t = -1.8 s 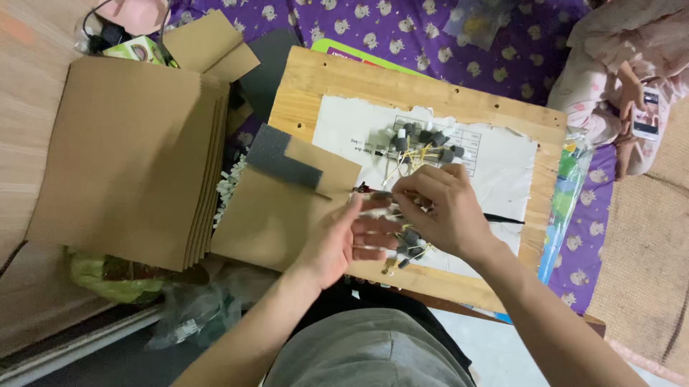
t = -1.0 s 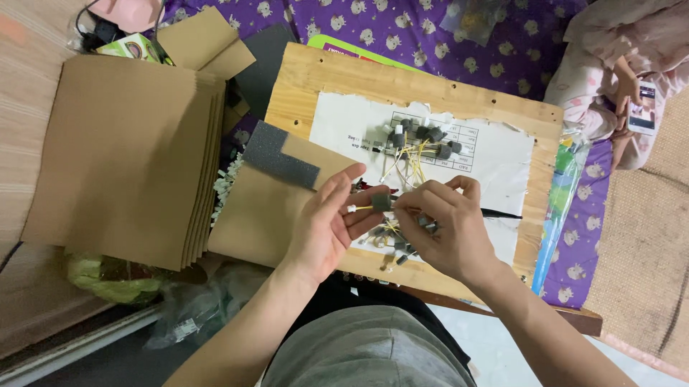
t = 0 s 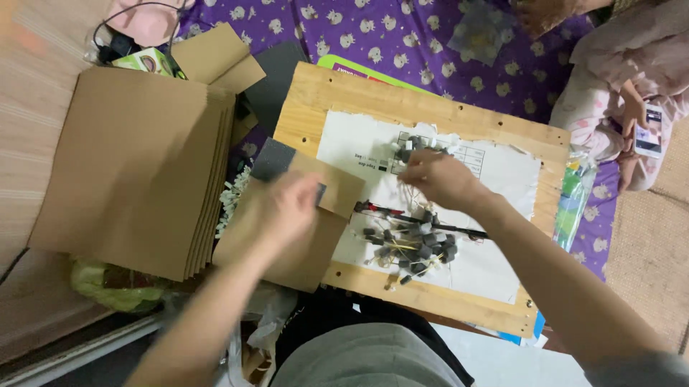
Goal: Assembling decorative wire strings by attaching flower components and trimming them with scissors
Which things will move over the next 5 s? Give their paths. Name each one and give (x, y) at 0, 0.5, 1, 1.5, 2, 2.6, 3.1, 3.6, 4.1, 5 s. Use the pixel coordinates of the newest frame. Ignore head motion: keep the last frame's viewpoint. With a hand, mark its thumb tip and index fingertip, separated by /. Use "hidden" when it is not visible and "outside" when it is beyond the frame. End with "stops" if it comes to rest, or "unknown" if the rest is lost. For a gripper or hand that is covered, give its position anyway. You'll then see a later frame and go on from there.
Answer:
yellow wire with connectors and foam: hidden (468, 133) (479, 134) (390, 205) (382, 209) (388, 210) (390, 209) (392, 224) (389, 225) (400, 232)
dark gray foam strip: hidden hidden (284, 163) (294, 154) (342, 213) (379, 220) (380, 217) (385, 228) (384, 224) hidden
left hand: (315, 187)/(319, 181) (287, 166)/(294, 151) (280, 168)/(280, 158) (298, 160)/(291, 155) (333, 220)/(334, 214) (374, 226)/(369, 224) (381, 209)/(371, 215) (375, 225)/(385, 217) (347, 198)/(367, 187) (389, 239)/(393, 228)
right hand: (408, 180)/(405, 181) (484, 111)/(486, 103) (484, 117)/(476, 113) (384, 205)/(382, 202) (382, 213)/(379, 209) (394, 219)/(389, 205) (397, 217)/(394, 210) (398, 224)/(399, 226) (398, 232)/(396, 235) (438, 168)/(425, 166)

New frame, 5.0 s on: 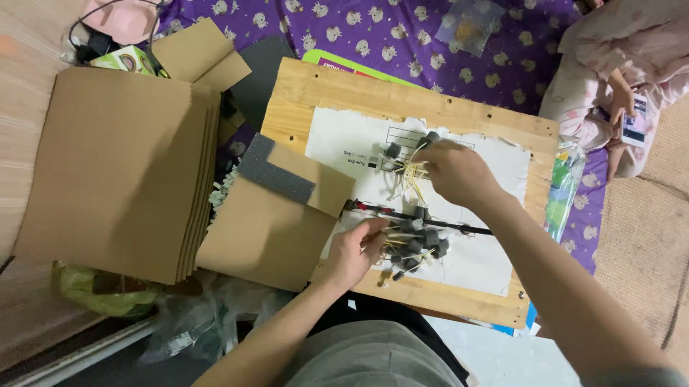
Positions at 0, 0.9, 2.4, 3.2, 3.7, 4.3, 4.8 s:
yellow wire with connectors and foam: hidden (432, 160) (377, 206) (376, 205) (376, 205) (380, 208) (383, 226)
dark gray foam strip: hidden (256, 155) (371, 213) (369, 212) (371, 212) (373, 211) (374, 232)
left hand: (381, 237)/(385, 225) (267, 171)/(254, 154) (375, 212)/(360, 222) (374, 216)/(359, 229) (377, 215)/(361, 230) (379, 212)/(375, 235) (369, 221)/(381, 215)
right hand: (429, 163)/(416, 162) (443, 168)/(438, 156) (388, 214)/(379, 204) (390, 214)/(380, 204) (391, 211)/(381, 201) (387, 208)/(387, 206) (388, 223)/(392, 224)

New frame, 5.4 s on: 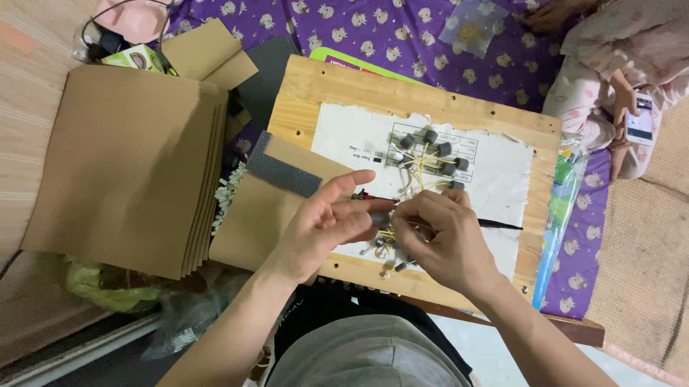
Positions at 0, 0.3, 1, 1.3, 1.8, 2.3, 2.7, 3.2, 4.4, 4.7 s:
yellow wire with connectors and foam: hidden hidden hidden hidden hidden (441, 148) (428, 166) (378, 199) (376, 197) (373, 219)
dark gray foam strip: (262, 143) (262, 143) (262, 143) (263, 144) (262, 149) (261, 155) (253, 138) (328, 204) (368, 201) (361, 218)
brown backing sheet with foam strips: (278, 209) (278, 209) (278, 209) (284, 206) (287, 212) (291, 215) (281, 210) stops
left hand: (366, 218)/(375, 176) (376, 240)/(367, 183) (294, 171)/(293, 170) (260, 153)/(271, 138) (264, 158)/(269, 144) (259, 166)/(260, 157) (264, 146)/(253, 133) (323, 206)/(322, 203) (356, 211)/(376, 228) (340, 189)/(376, 208)
right hand: (393, 221)/(393, 221) (387, 227)/(390, 229) (421, 168)/(411, 167) (433, 175)/(429, 180) (442, 147)/(442, 142) (456, 136)/(461, 140) (435, 164)/(430, 144) (386, 208)/(382, 198) (389, 203)/(383, 200) (384, 221)/(384, 221)

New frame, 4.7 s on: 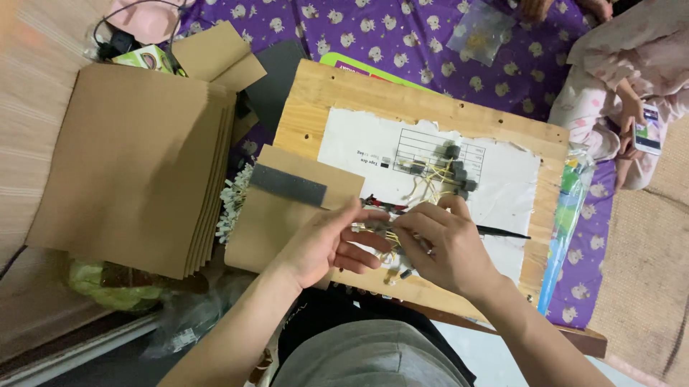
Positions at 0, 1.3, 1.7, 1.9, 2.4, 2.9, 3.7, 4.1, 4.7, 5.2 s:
yellow wire with connectors and foam: (385, 226) (387, 235) (386, 243) (387, 249) (406, 239) hidden hidden hidden hidden hidden
yellow wire with connectors and foam: hidden hidden hidden hidden hidden (433, 176) (387, 203) (380, 205) (388, 206) (391, 207)
dark gray foam strip: (376, 226) (379, 235) (381, 243) (384, 249) hidden hidden hidden hidden hidden hidden
dark gray foam strip: hidden hidden hidden hidden hidden hidden (316, 207) (339, 211) (384, 214) (385, 212)
left hand: (354, 196)/(388, 215) (373, 233)/(373, 187) (378, 259)/(375, 199) (384, 261)/(385, 206) (393, 249)/(396, 239) (321, 197)/(332, 184) (320, 222)/(311, 203) (335, 218)/(324, 193) (383, 221)/(376, 220) (382, 212)/(376, 219)
right hand: (396, 228)/(396, 228) (395, 243)/(392, 243) (397, 247)/(389, 250) (395, 249)/(389, 255) (449, 173)/(449, 172) (442, 164)/(441, 160) (398, 208)/(394, 202) (390, 211)/(386, 207) (398, 212)/(389, 202) (402, 210)/(397, 204)

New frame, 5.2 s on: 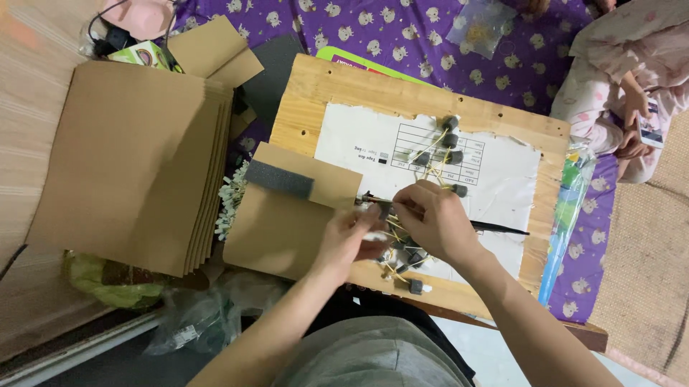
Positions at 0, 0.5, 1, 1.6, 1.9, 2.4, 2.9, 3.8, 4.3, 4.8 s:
yellow wire with connectors and foam: (388, 203) (395, 222) (391, 217) (388, 232) (398, 227) hidden hidden hidden hidden hidden
yellow wire with connectors and foam: hidden hidden hidden hidden hidden (441, 126) (459, 139) (471, 174) (404, 197) (385, 199)
yellow wire with connectors and foam: hidden hidden hidden hidden hidden hidden hidden (424, 150) (352, 148) (344, 157)
dark gray foam strip: (382, 209) (389, 227) (384, 215) (383, 230) hidden hidden hidden hidden hidden hidden
dark gray foam strip: hidden hidden hidden hidden hidden hidden (300, 194) (396, 118) (353, 137) (349, 199)
left hand: (379, 208)/(373, 216) (380, 225)/(393, 210) (351, 200)/(364, 167) (384, 243)/(380, 192) (392, 233)/(388, 220) (306, 199)/(313, 183) (316, 210)/(284, 210) (403, 162)/(387, 129) (359, 165)/(350, 145) (348, 209)/(337, 205)
right hand: (399, 206)/(394, 200) (399, 219)/(399, 217) (398, 226)/(397, 222) (395, 241)/(389, 243) (439, 146)/(433, 138) (459, 121)/(455, 116) (475, 137)/(471, 145) (452, 145)/(454, 144) (402, 202)/(399, 194) (398, 211)/(389, 198)

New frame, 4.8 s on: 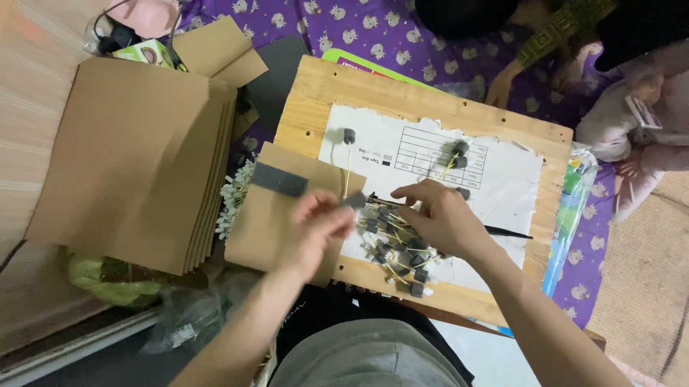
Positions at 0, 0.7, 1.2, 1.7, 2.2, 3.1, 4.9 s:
yellow wire with connectors and foam: (390, 202) (393, 204) (391, 206) (408, 215) (402, 218) (414, 230) hidden
dark gray foam strip: (354, 201) (386, 210) (387, 208) (400, 219) (396, 217) hidden hidden
left hand: (352, 211)/(341, 207) (385, 214)/(375, 220) (381, 220)/(393, 241) (398, 221)/(404, 207) (369, 187)/(390, 180) (407, 235)/(421, 217) (307, 190)/(313, 177)
right hand: (402, 214)/(393, 201) (401, 213)/(394, 202) (399, 206)/(401, 202) (412, 217)/(411, 212) (407, 221)/(408, 220) (419, 234)/(414, 238) (409, 337)/(395, 296)

